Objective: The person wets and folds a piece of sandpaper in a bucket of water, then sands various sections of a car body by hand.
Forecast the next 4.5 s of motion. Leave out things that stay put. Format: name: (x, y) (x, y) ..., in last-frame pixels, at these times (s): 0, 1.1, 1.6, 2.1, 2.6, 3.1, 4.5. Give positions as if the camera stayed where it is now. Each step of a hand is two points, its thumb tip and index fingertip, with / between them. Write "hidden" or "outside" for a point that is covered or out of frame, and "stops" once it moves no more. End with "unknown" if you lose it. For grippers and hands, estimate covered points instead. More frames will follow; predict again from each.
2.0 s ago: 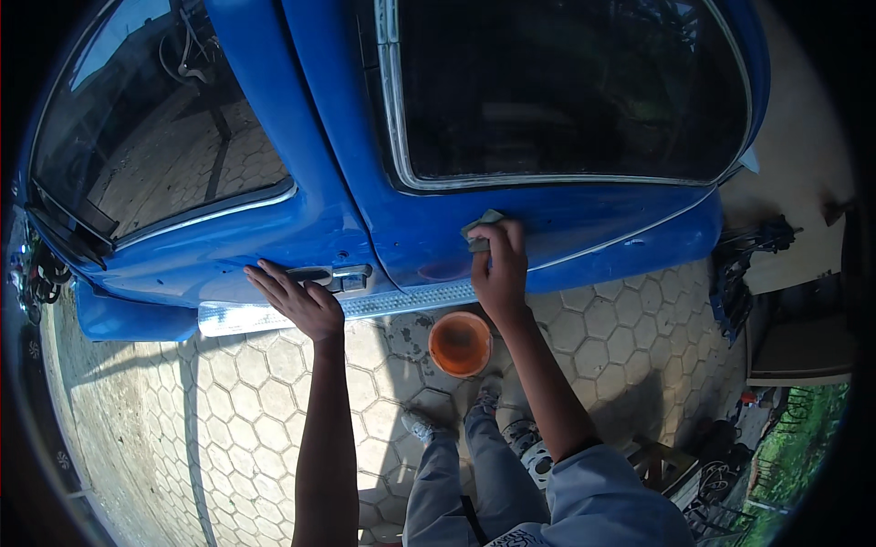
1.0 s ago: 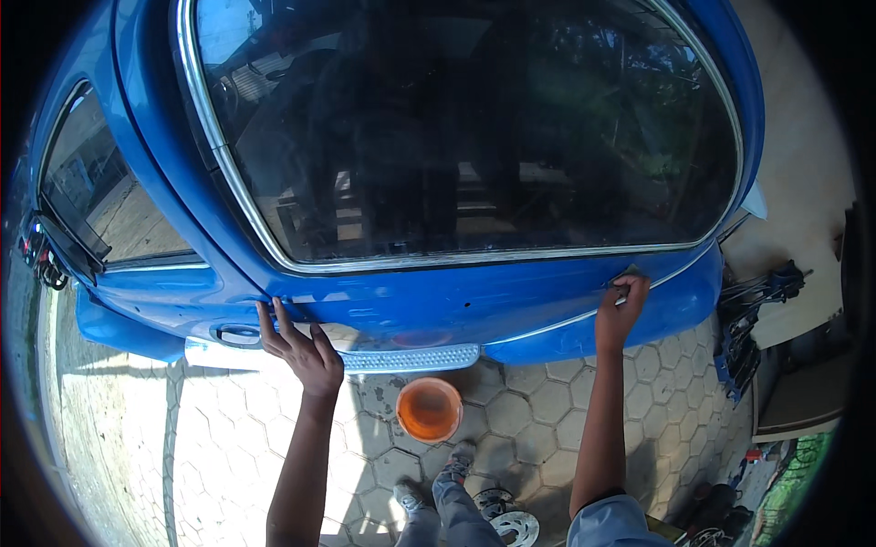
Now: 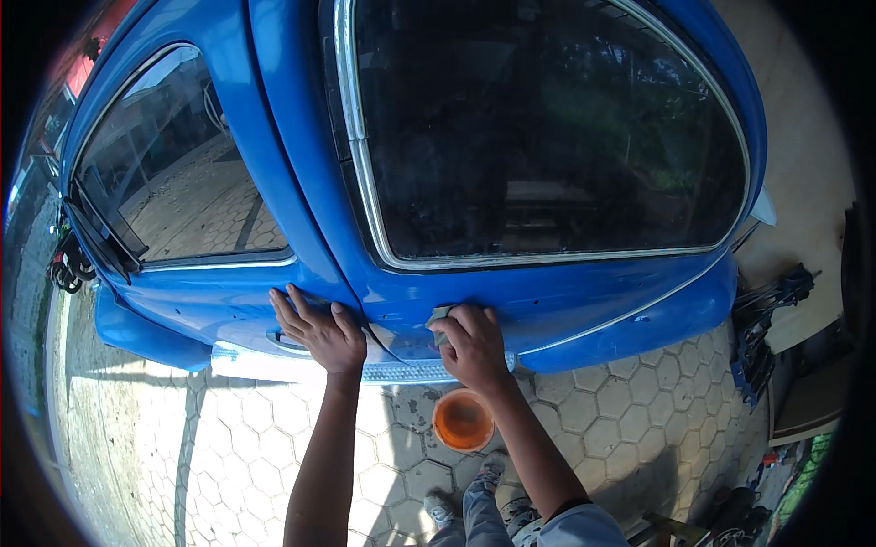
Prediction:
grey-green sandpaper piece: (443, 323) (522, 291) (590, 286) (439, 307) (432, 300) (473, 303) (701, 271)
left hand: (332, 304)/(283, 288) (339, 304)/(286, 286) (327, 315)/(287, 284) (319, 324)/(292, 290) (319, 327)/(285, 292) (377, 336)/(359, 296) (597, 312)/(622, 281)
right hand: (451, 339)/(442, 329) (508, 305)/(503, 293) (576, 288)/(572, 278) (451, 322)/(434, 304) (449, 311)/(438, 298) (491, 316)/(486, 304) (688, 272)/(691, 267)

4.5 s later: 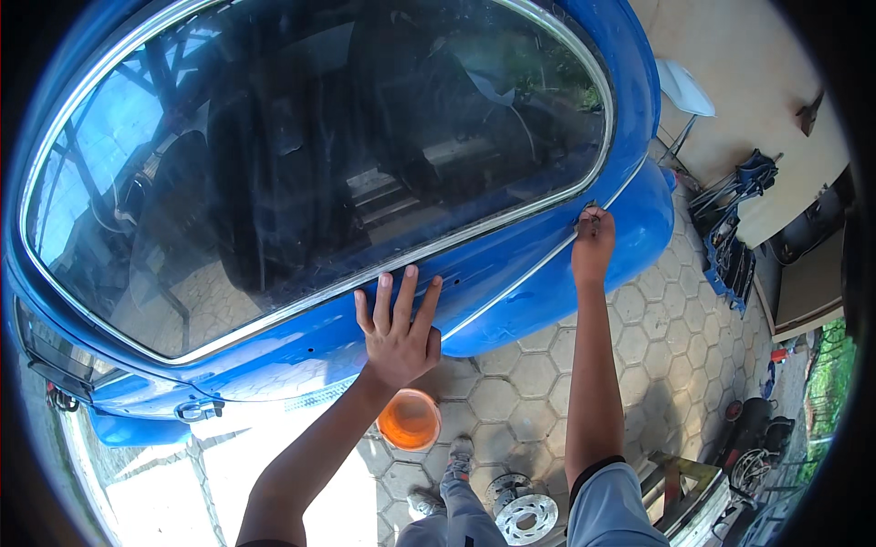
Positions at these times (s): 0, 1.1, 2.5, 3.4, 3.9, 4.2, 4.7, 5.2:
grey-green sandpaper piece: (590, 213) (477, 253) (483, 284) (368, 336) (260, 387) (327, 365) (294, 387) (244, 401)
left hand: (418, 325)/(433, 282) (391, 347)/(405, 304) (305, 409)/(299, 373) (224, 419)/(200, 391) (229, 416)/(218, 389) (222, 413)/(227, 397) (225, 413)/(222, 396) (225, 412)/(218, 392)
right hand: (571, 219)/(573, 212) (475, 266)/(478, 258) (473, 296)/(460, 292) (376, 351)/(360, 345) (274, 401)/(262, 396) (327, 372)/(308, 368) (291, 390)/(276, 386) (252, 402)/(241, 398)

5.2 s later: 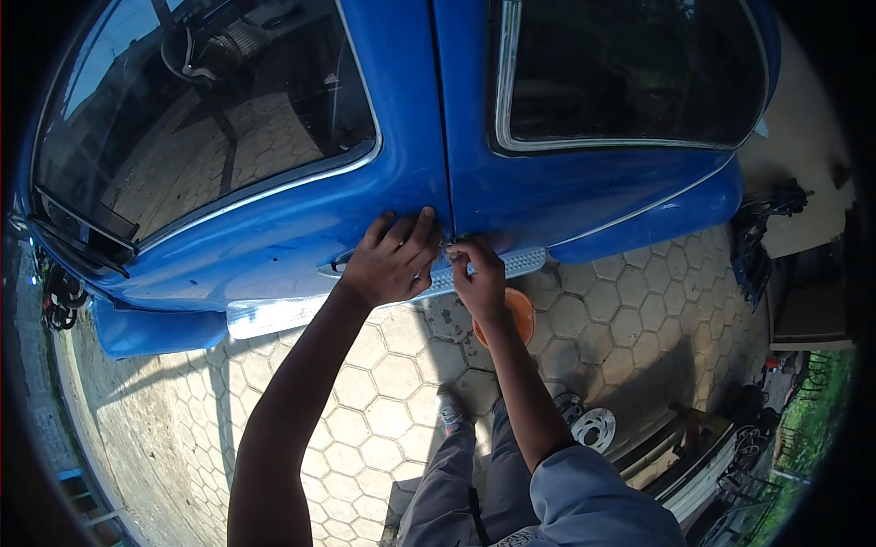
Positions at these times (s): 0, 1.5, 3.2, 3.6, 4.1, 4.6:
grey-green sandpaper piece: (456, 249) (519, 221) (650, 197) (645, 202) (659, 201) (673, 205)
left hand: (426, 261)/(442, 228) (412, 259)/(425, 227) (559, 219)/(577, 184) unknown
right hand: (463, 251)/(456, 244) (529, 235)/(522, 224) (654, 205)/(656, 202) (651, 210)/(651, 207) (659, 207)/(661, 203) (666, 209)/(665, 205)

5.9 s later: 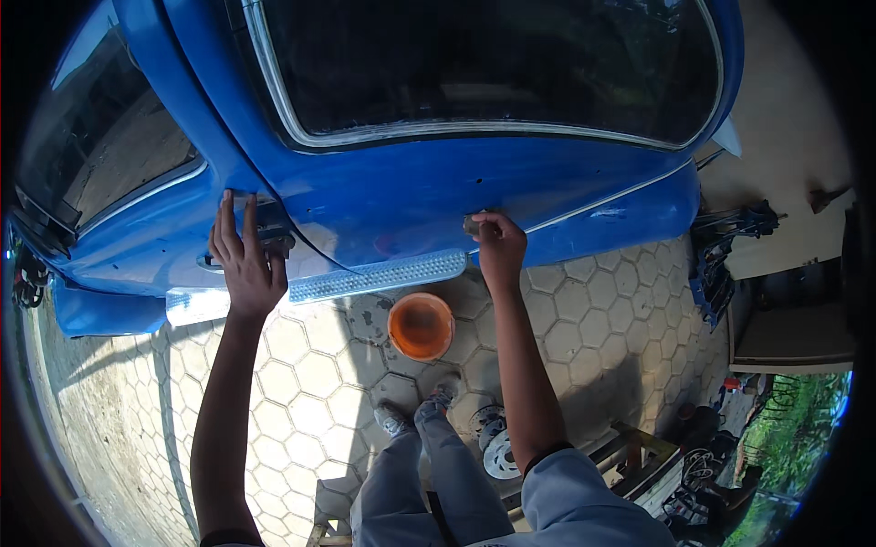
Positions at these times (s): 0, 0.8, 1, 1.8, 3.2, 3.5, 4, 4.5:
grey-green sandpaper piece: (478, 224) (511, 226) (460, 232) (407, 230) (507, 182) (465, 224) (446, 238) (476, 223)
left hand: (269, 241)/(252, 195) (281, 239)/(271, 199) (283, 237)/(273, 197) (279, 238)/(266, 199) (281, 236)/(271, 196) (281, 243)/(272, 200) (426, 230)/(454, 192) (431, 235)/(464, 207)
right hand: (487, 220)/(478, 215) (504, 228)/(513, 220) (443, 231)/(451, 232) (411, 231)/(416, 232) (501, 186)/(505, 190) (475, 220)/(479, 221) (445, 227)/(448, 220) (475, 229)/(482, 223)

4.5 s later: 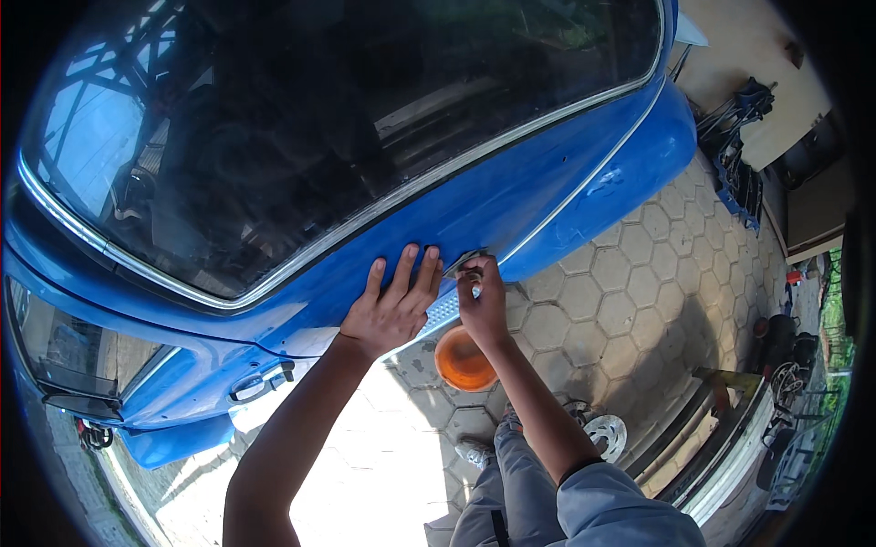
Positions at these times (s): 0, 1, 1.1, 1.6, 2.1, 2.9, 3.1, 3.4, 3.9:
grey-green sandpaper piece: (468, 263) (413, 385) (448, 404) (483, 400) (470, 361) (474, 367) (480, 375) (473, 381) (473, 383)
left hand: (422, 300)/(441, 261) (398, 410)/(375, 395) (420, 418)/(408, 405) (479, 400)/(477, 399) (473, 355)/(476, 353) (478, 363)/(475, 367) (474, 368)/(475, 373) (467, 375)/(471, 378) (463, 383)/(463, 382)
right hand: (469, 269)/(474, 259) (426, 387)/(425, 384) (457, 406)/(453, 403) (494, 392)/(492, 396) (477, 357)/(476, 350) (478, 365)/(478, 356) (488, 370)/(489, 360) (490, 374)/(490, 363) (477, 377)/(479, 360)

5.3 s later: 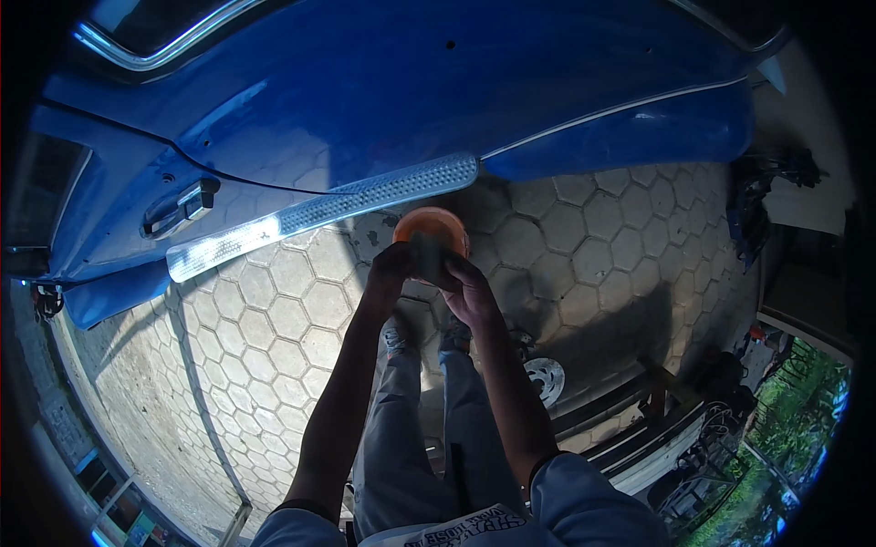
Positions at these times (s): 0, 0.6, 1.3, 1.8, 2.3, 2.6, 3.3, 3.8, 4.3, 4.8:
grey-green sandpaper piece: (431, 260) (426, 147) (424, 169) (388, 170) (371, 182) (347, 191) (362, 189) (306, 237) (343, 194) (333, 197)
left hand: (408, 255)/(415, 251) (258, 203)/(281, 168) (295, 206)/(328, 171) (289, 207)/(320, 175) (226, 234)/(246, 208) (229, 240)/(242, 218) (238, 236)/(249, 216) (312, 257)/(310, 233) (302, 197)/(325, 163) (287, 212)/(315, 170)
right hand: (453, 259)/(439, 245) (462, 153)/(459, 129) (464, 144)/(420, 131) (451, 149)/(387, 143) (430, 163)/(366, 166) (406, 175)/(345, 175) (377, 175)/(365, 183) (396, 200)/(392, 197) (484, 345)/(481, 346) (509, 321)/(505, 326)

